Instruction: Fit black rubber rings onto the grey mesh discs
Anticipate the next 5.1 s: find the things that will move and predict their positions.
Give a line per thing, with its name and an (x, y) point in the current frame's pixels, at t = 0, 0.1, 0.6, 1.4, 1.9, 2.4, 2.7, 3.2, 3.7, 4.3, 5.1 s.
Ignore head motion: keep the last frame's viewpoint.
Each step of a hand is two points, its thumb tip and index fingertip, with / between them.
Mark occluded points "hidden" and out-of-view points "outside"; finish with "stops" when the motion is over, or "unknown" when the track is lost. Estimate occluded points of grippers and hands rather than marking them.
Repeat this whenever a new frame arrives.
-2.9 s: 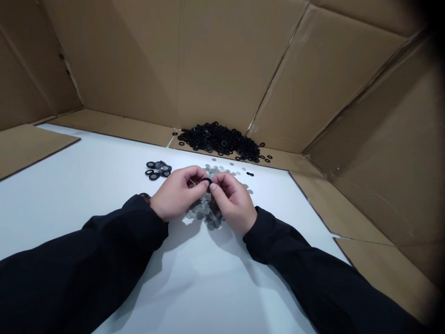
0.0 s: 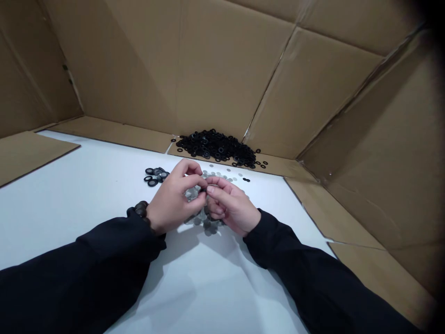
black rubber ring with mesh disc: (204, 188) (204, 189) (205, 190) (207, 189) (198, 178) (165, 172) hidden hidden hidden hidden hidden
small bunch of black rubber rings: hidden hidden hidden hidden hidden hidden hidden hidden (244, 155) (237, 155) (239, 166)
left hand: (202, 191)/(207, 193) (202, 190)/(207, 193) (203, 191)/(207, 193) (203, 191)/(207, 192) (196, 180)/(198, 181) (164, 168)/(168, 171) (171, 166)/(172, 167) (205, 227)/(204, 189) (201, 224)/(206, 190) (201, 220)/(206, 189) (203, 201)/(208, 183)
right hand: (207, 188)/(208, 185) (210, 189)/(209, 183) (210, 188)/(209, 183) (212, 185)/(207, 183) (215, 184)/(211, 179) (197, 214)/(201, 185) (205, 192)/(202, 182) (243, 161)/(248, 154) (239, 156)/(241, 155) (233, 155)/(235, 151) (241, 159)/(243, 159)

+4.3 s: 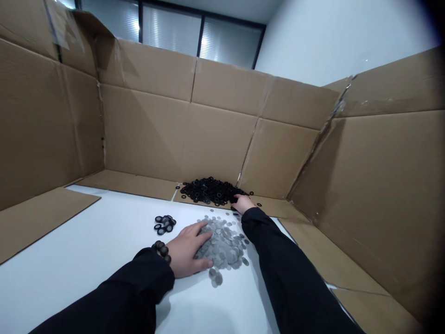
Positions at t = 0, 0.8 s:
small bunch of black rubber rings: (234, 200) (237, 211)
left hand: (210, 266)/(212, 235) (211, 246)/(214, 229)
right hand: (231, 200)/(233, 197) (238, 205)/(239, 206)

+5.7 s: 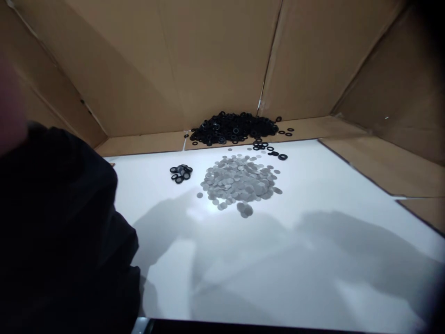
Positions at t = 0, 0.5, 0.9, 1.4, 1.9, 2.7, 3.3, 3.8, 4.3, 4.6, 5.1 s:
black rubber ring: (283, 157) (283, 157) (283, 157) (278, 152) (261, 160) (229, 172) (224, 170) (223, 169) (224, 169) stops

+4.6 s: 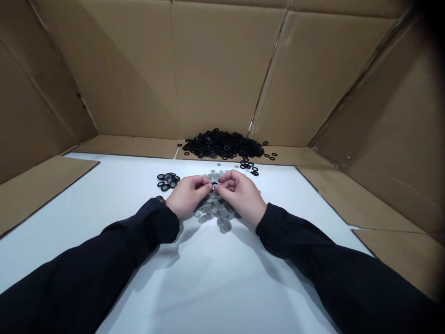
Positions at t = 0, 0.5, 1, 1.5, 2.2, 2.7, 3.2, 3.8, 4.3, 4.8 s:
left hand: (217, 186)/(213, 192) (215, 188)/(212, 190) (214, 181)/(210, 188) (213, 180)/(211, 187) (212, 177)/(211, 184) (215, 184)/(212, 187) (213, 180)/(213, 186) (217, 184)/(215, 189) stops

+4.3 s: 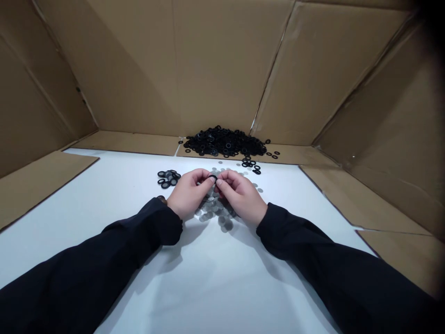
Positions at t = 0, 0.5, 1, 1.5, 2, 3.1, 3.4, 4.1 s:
black rubber ring: (213, 179) (215, 179) (214, 181) (213, 179) (215, 179) (215, 182) (216, 183) (176, 168)
grey mesh disc: (213, 180) (215, 180) (214, 182) (213, 180) (215, 180) (215, 182) (216, 183) (176, 168)
left hand: (218, 179)/(214, 183) (218, 178)/(217, 183) (219, 181)/(216, 186) (218, 179)/(215, 183) (219, 179)/(217, 184) (221, 183)/(215, 188) (220, 185)/(216, 190) (176, 166)/(178, 166)
right hand: (218, 181)/(218, 184) (219, 182)/(222, 188) (219, 181)/(219, 186) (218, 181)/(218, 185) (219, 181)/(222, 186) (220, 190)/(211, 175) (218, 190)/(213, 180) (258, 173)/(257, 170)

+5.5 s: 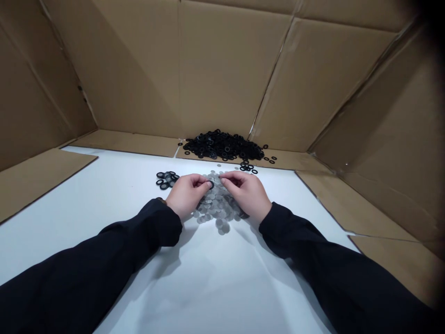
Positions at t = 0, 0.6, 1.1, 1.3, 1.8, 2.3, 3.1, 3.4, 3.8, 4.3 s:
grey mesh disc: (222, 180) (216, 183) (212, 183) (214, 183) (214, 180) stops
left hand: (216, 183)/(211, 189) (222, 183)/(218, 189) (216, 182)/(212, 187) (215, 181)/(213, 189) (213, 174)/(213, 181) (214, 173)/(213, 181) (220, 181)/(214, 185) stops
right hand: (222, 181)/(220, 180) (217, 184)/(222, 180) (215, 184)/(218, 185) (216, 183)/(217, 182) (216, 180)/(219, 185) (212, 180)/(217, 188) (217, 180)/(219, 186) stops

